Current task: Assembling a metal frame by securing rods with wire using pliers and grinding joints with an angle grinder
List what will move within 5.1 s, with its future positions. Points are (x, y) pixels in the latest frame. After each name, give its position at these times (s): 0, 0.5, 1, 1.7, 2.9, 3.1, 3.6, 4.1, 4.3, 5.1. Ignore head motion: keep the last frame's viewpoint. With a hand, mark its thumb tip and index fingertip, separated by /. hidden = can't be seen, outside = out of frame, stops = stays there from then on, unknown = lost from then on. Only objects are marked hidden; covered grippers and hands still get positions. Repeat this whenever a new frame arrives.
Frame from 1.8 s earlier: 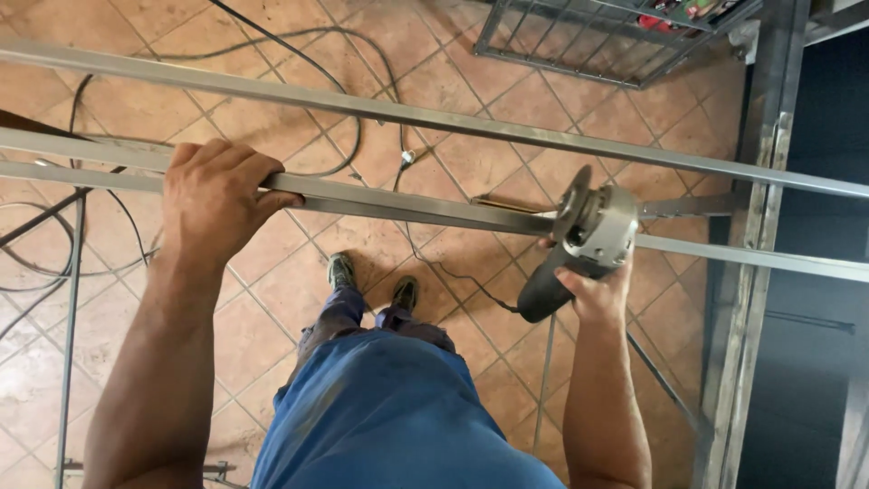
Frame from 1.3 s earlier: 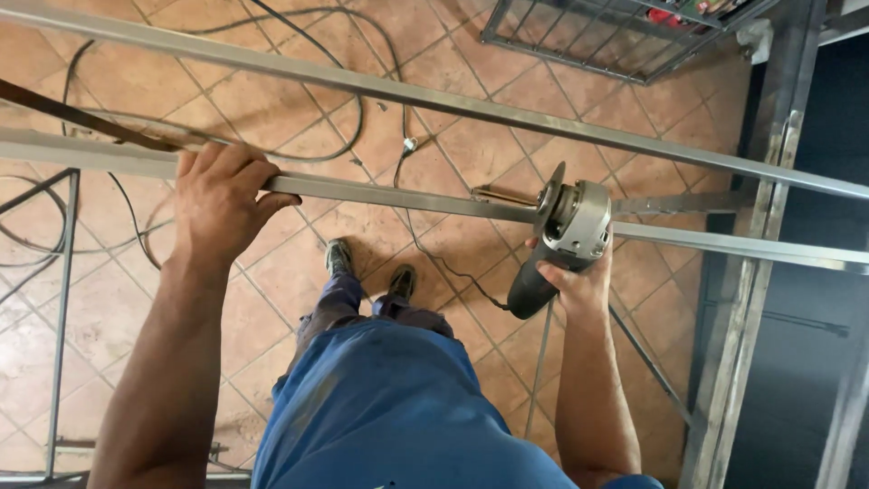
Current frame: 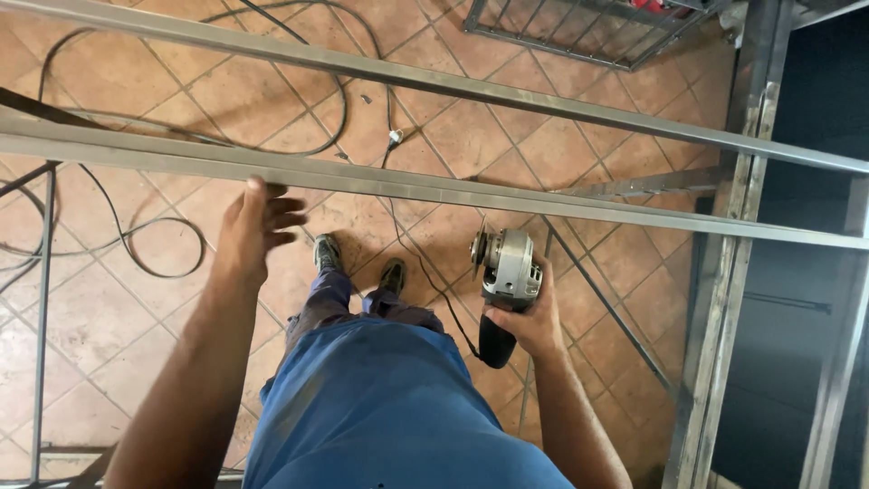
angle grinder: (509, 281) (506, 297) (464, 291) (429, 294) (427, 257) (425, 256) (423, 253) (422, 251) (424, 256) (430, 253)
left hand: (247, 178)/(283, 195) (259, 166)/(270, 186) (448, 350)/(439, 318) (428, 387)/(423, 307) (407, 263)/(369, 157) stops
right hand: (472, 316)/(512, 255) (473, 332)/(513, 267) (442, 320)/(474, 261) (414, 322)/(449, 278) (420, 294)/(446, 233) (420, 293)/(444, 231) (419, 291)/(440, 228) (416, 289)/(435, 227) (420, 293)/(440, 230) (427, 290)/(445, 227)

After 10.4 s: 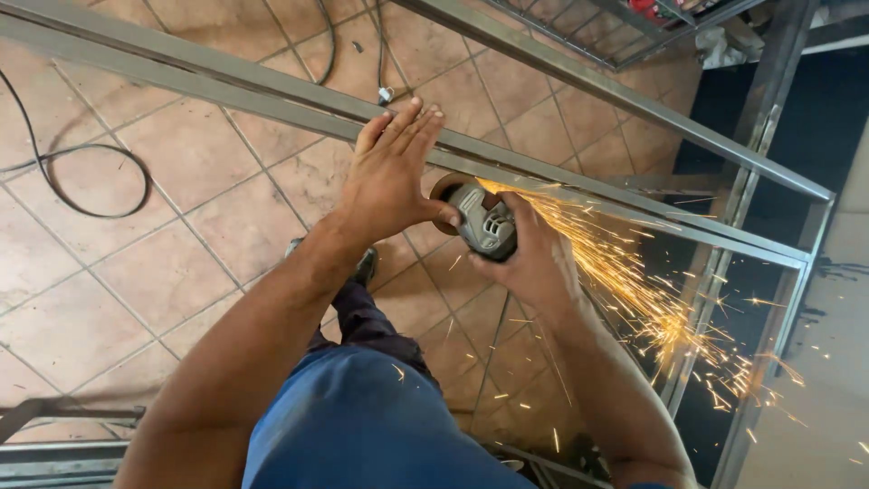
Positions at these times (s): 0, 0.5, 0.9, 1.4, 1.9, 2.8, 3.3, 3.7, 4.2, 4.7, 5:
angle grinder: (481, 221) (480, 221) (480, 221) (478, 220) (478, 220) (475, 220) (472, 220) (473, 219) (470, 218) (470, 236) (495, 256)
left hand: (462, 233)/(439, 119) (463, 232)/(440, 120) (460, 232)/(439, 120) (462, 232)/(440, 120) (460, 231)/(438, 120) (458, 232)/(439, 122) (455, 232)/(438, 123) (455, 232)/(438, 122) (454, 232)/(438, 124) (446, 238)/(437, 127) (435, 233)/(438, 116)
right hand: (470, 263)/(502, 193) (471, 264)/(503, 192) (468, 264)/(502, 192) (466, 261)/(499, 189) (468, 264)/(499, 194) (463, 261)/(498, 192) (462, 262)/(494, 191) (460, 262)/(494, 193) (460, 262)/(492, 192) (458, 279)/(495, 211) (475, 296)/(519, 239)

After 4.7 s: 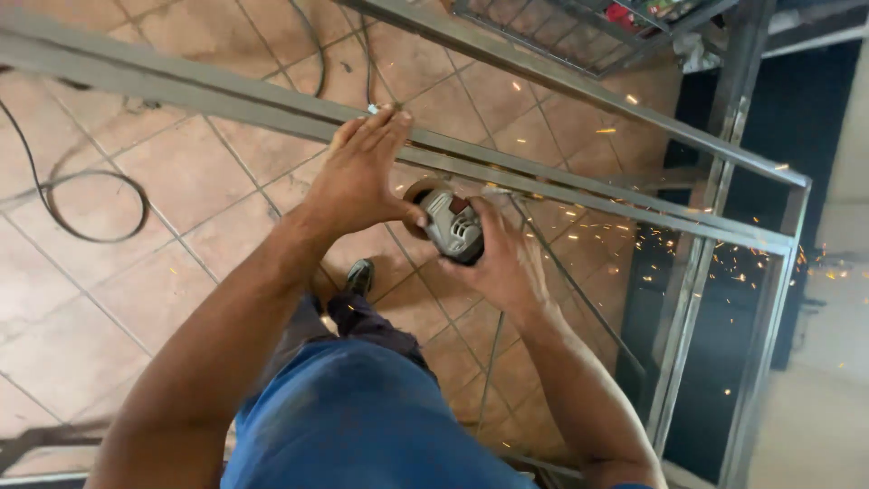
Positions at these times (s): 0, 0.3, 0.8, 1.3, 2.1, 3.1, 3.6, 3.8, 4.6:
angle grinder: (449, 224) (476, 243) (452, 221) (446, 217) (455, 212) (444, 216) stops
left hand: (426, 228)/(409, 121) (414, 222)/(408, 109) (417, 229)/(447, 116) (418, 226)/(445, 113) (425, 221)/(444, 104) stops
right hand: (441, 267)/(472, 199) (459, 283)/(498, 225) (431, 260)/(474, 202) (424, 253)/(467, 194) (431, 254)/(476, 192) (420, 252)/(464, 192) stops

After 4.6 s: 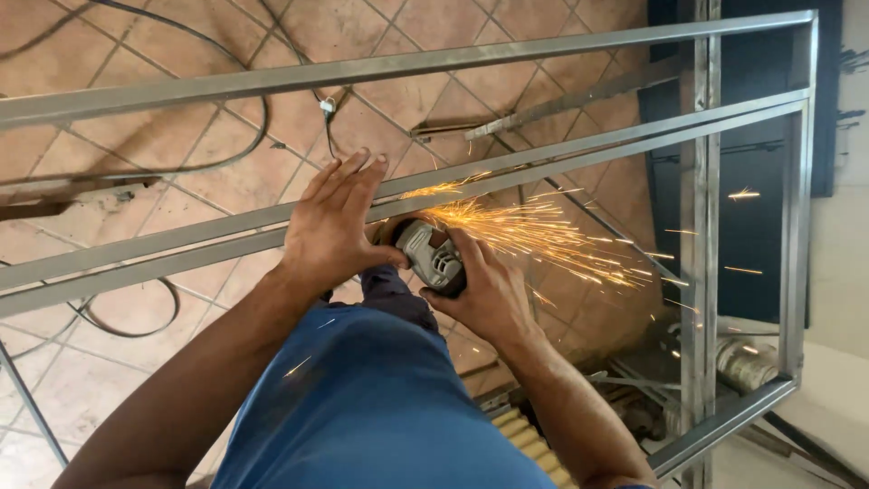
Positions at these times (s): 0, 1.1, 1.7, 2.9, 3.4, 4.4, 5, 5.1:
left hand: (409, 266)/(383, 160) (405, 273)/(381, 159) (407, 269)/(379, 157) (416, 257)/(378, 153) (416, 255)/(375, 151) (417, 255)/(375, 147) (408, 277)/(366, 165) (404, 284)/(364, 173)

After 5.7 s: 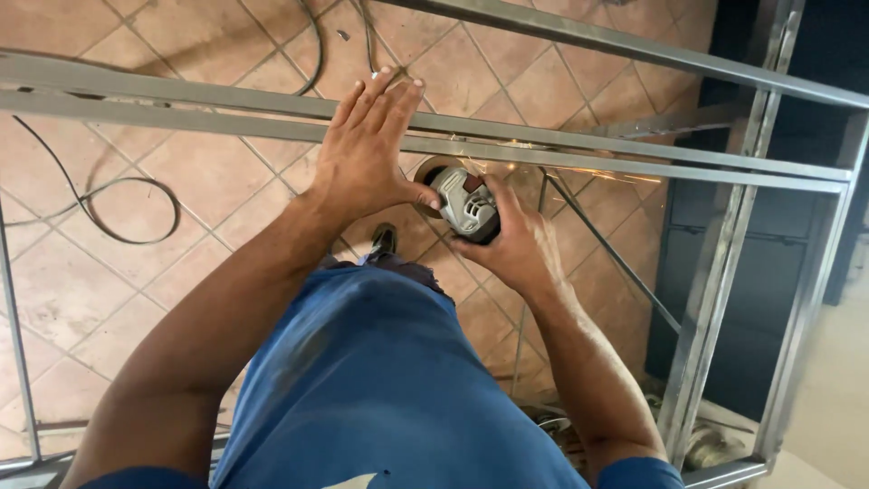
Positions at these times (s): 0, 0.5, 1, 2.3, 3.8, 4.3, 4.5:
right hand: (455, 245)/(477, 178) (455, 241)/(479, 171) (459, 241)/(479, 171) (469, 237)/(491, 174) stops

